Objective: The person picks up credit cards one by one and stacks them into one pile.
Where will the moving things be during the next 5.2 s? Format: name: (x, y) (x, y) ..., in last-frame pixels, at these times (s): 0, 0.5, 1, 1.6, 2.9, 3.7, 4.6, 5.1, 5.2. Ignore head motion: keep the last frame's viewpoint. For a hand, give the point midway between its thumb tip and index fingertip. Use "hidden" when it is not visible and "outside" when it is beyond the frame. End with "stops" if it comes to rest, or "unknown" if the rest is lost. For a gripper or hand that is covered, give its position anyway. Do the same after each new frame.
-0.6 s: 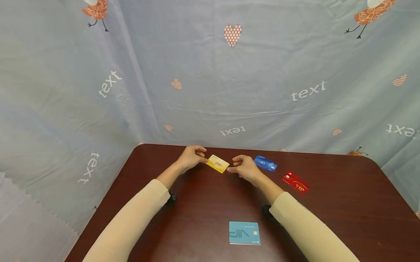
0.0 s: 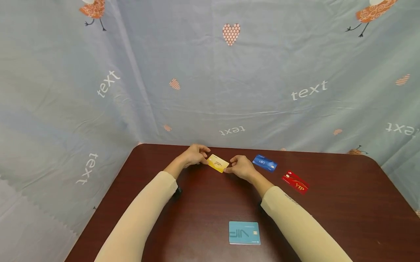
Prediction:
yellow card: (218, 163) (218, 163) (217, 163) (218, 164) (220, 164) (222, 170) (230, 179) (234, 187) (235, 187)
left hand: (201, 156) (204, 158) (204, 159) (204, 159) (205, 157) (205, 163) (212, 173) (216, 180) (217, 181)
right hand: (218, 166) (217, 166) (217, 167) (216, 167) (220, 162) (222, 167) (231, 176) (235, 182) (236, 183)

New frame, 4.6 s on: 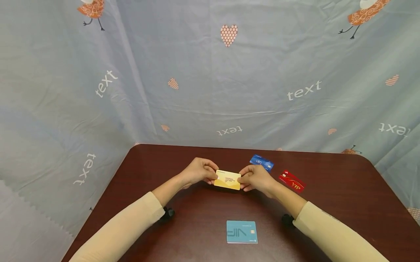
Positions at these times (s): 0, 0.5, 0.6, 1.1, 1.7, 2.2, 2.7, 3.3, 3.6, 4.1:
yellow card: (228, 180) (232, 187) (233, 188) (238, 196) (240, 205) (241, 214) (242, 224) (242, 229) stops
left hand: (210, 174) (215, 181) (215, 182) (220, 190) (220, 199) (222, 209) (223, 218) (222, 224) stops
right hand: (229, 176) (233, 183) (234, 184) (237, 190) (239, 199) (240, 209) (241, 218) (241, 223) stops

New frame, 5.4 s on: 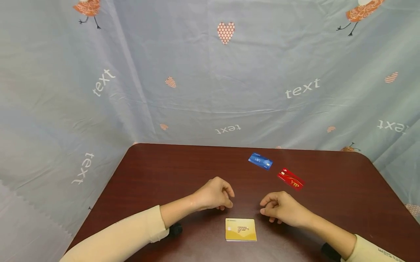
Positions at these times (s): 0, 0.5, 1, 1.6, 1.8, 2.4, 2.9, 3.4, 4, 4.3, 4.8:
left hand: (223, 202) (236, 186) (248, 175) (252, 168) (255, 168) (262, 171) (269, 170) stops
right hand: (251, 209) (264, 196) (278, 187) (289, 182) (290, 183) (287, 184) (287, 184) (288, 184) (287, 182) (288, 182) (290, 180)

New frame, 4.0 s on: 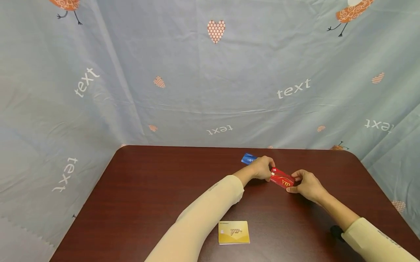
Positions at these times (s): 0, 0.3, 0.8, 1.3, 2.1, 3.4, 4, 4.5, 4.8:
red VIP card: (282, 179) (283, 179) (282, 181) (277, 182) (269, 188) (251, 195) (243, 200) (238, 205) (236, 211)
left hand: (262, 173) (261, 174) (263, 174) (259, 174) (250, 181) (231, 187) (224, 193) (218, 199) (216, 205)
right hand: (279, 182) (280, 182) (282, 180) (278, 181) (269, 185) (251, 191) (243, 195) (238, 200) (234, 205)

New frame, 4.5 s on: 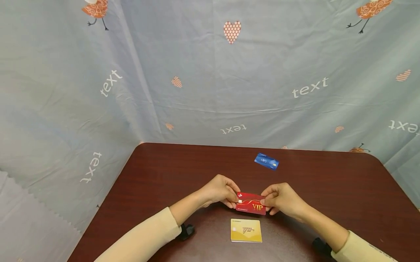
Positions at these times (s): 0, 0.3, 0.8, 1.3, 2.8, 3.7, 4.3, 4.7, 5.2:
red VIP card: (251, 204) (249, 210) (247, 220) (246, 226) (246, 231) stops
left hand: (231, 197) (229, 203) (227, 213) (226, 218) (224, 222) (227, 206) (230, 189) (231, 178) (234, 168)
right hand: (251, 199) (247, 204) (245, 213) (245, 220) (245, 223) (251, 206) (259, 189) (263, 180) (266, 170)

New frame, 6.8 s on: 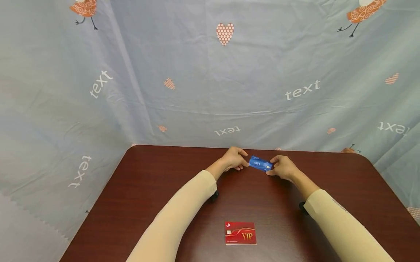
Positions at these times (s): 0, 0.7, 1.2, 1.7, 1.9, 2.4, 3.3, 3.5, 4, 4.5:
dark blue VIP card: (261, 164) (260, 165) (261, 165) (258, 167) (258, 167) (256, 170) (251, 176) (250, 178) (246, 183) (245, 189)
left hand: (239, 160) (243, 162) (242, 162) (241, 162) (240, 163) (238, 166) (233, 171) (232, 173) (228, 178) (226, 184)
right hand: (259, 167) (260, 167) (259, 167) (258, 164) (258, 164) (256, 166) (251, 172) (250, 173) (247, 177) (245, 183)

